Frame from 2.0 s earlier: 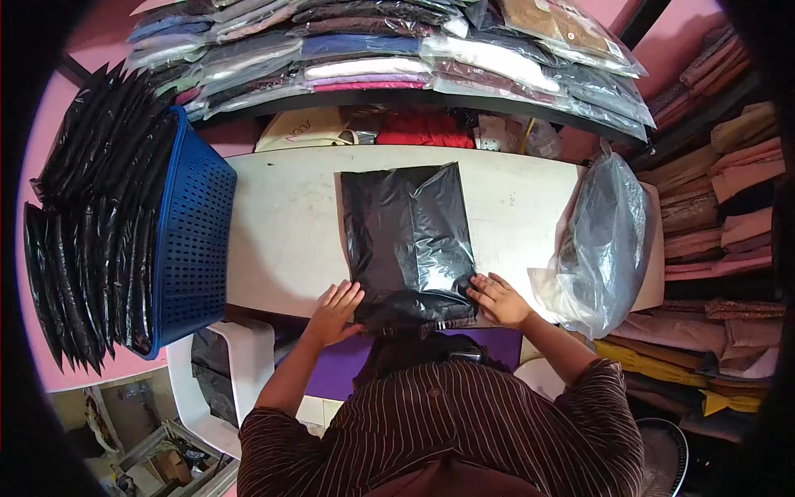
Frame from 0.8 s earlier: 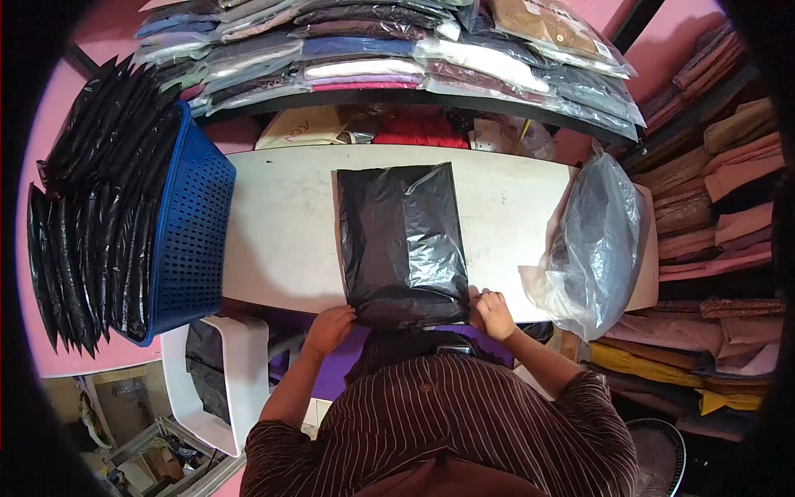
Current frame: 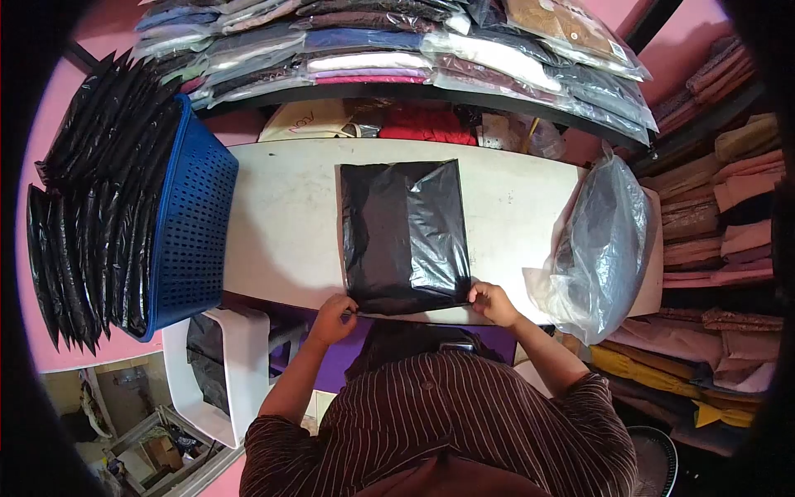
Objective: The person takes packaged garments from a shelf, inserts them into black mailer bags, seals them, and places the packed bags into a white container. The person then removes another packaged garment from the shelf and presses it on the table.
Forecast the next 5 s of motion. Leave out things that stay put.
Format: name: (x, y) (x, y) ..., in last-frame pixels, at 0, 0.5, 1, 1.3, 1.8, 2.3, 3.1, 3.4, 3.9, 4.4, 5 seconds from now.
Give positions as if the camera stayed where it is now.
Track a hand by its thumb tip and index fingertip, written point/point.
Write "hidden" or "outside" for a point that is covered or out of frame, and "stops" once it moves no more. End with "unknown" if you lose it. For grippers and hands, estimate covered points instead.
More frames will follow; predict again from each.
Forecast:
left hand: (352, 318)/(351, 311) (348, 317)/(348, 312) (348, 320)/(348, 313) (348, 319)/(348, 314) (347, 320)/(346, 315) (345, 320)/(347, 314) (345, 281)/(345, 283) (344, 270)/(342, 270) (352, 264)/(347, 261) (386, 293)/(393, 266) (377, 282)/(385, 261)
right hand: (477, 305)/(474, 300) (469, 317)/(471, 311) (470, 314)/(472, 311) (471, 311)/(475, 309) (482, 295)/(487, 295) (469, 324)/(468, 312) (466, 272)/(470, 266) (465, 263)/(472, 251) (466, 258)/(472, 250) (465, 257)/(472, 247) (449, 277)/(440, 256)

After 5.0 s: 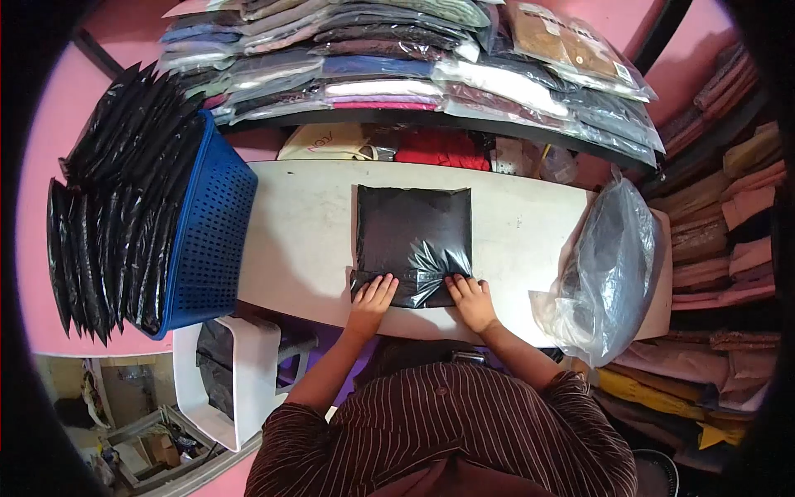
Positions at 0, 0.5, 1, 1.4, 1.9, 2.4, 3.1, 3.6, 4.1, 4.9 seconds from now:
black plastic mailer bag: (414, 246) (415, 243) (390, 263) (244, 361) (166, 396) (207, 361) (221, 358) (224, 358) (215, 362) (215, 362)
left hand: (386, 301)/(394, 281) (365, 298)/(369, 274) (331, 314)/(345, 287) (214, 384)/(213, 370) (169, 426)/(166, 418) (197, 377)/(200, 373) (242, 371)/(214, 362) (241, 370)/(214, 359) (207, 355)/(188, 346) (320, 292)/(300, 268)
right hand: (456, 298)/(448, 278) (469, 290)/(459, 279) (471, 280)/(457, 272) (276, 318)/(270, 315) (166, 356)/(166, 353) (194, 323)/(194, 318) (267, 360)/(264, 350) (338, 359)/(343, 348) (366, 316)/(373, 298) (464, 309)/(478, 285)

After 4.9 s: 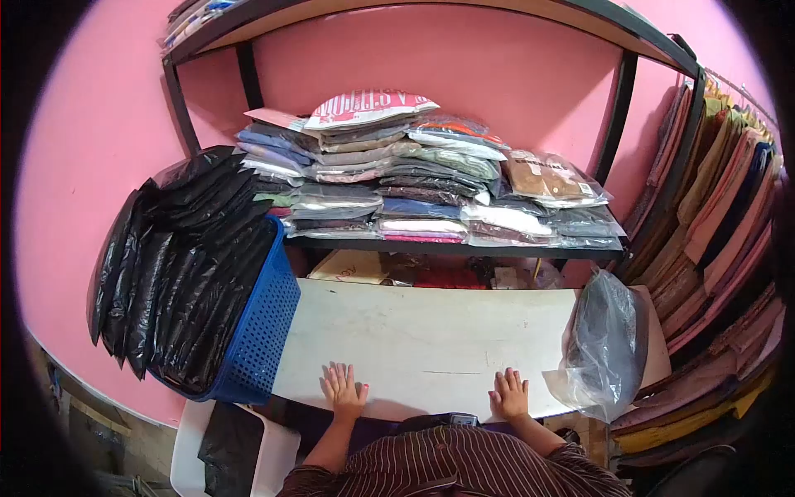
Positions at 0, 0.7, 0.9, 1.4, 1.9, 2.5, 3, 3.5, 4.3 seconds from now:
left hand: (366, 387)/(348, 367) (368, 391)/(351, 372) (368, 392)/(351, 372) (358, 373)/(345, 359) (350, 209)/(334, 184) (352, 224)/(337, 204) (350, 212)/(332, 191) (351, 217)/(334, 197) (348, 226)/(335, 206)
right hand: (491, 394)/(500, 373) (491, 393)/(500, 373) (491, 394)/(500, 374) (491, 389)/(500, 372) (433, 338)/(447, 322) (434, 337)/(448, 323) unknown

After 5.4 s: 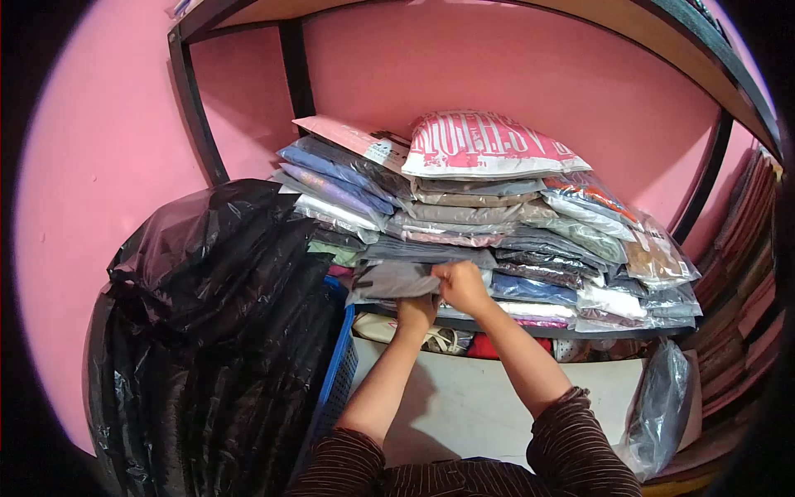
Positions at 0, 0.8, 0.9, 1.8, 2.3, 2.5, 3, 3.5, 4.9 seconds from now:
grey garment in clear SHEIN bag: (397, 281) (448, 406) (449, 406) (541, 448) (590, 387) (566, 418) (554, 444) (548, 440) (542, 437)
left hand: (438, 295)/(428, 276) (418, 423)/(410, 415) (418, 423)/(410, 417) (518, 444)/(509, 441) (565, 412)/(557, 402) (539, 436)/(528, 428) (546, 455)/(545, 434) (547, 446)/(545, 425) (547, 458)/(528, 442)
right hand: (446, 282)/(433, 274) (490, 464)/(488, 458) (501, 443)/(505, 437) (581, 447)/(588, 444) (643, 397)/(633, 393) (617, 420)/(608, 420) (589, 439)/(602, 420) (565, 435)/(568, 415) (563, 449)/(553, 437)

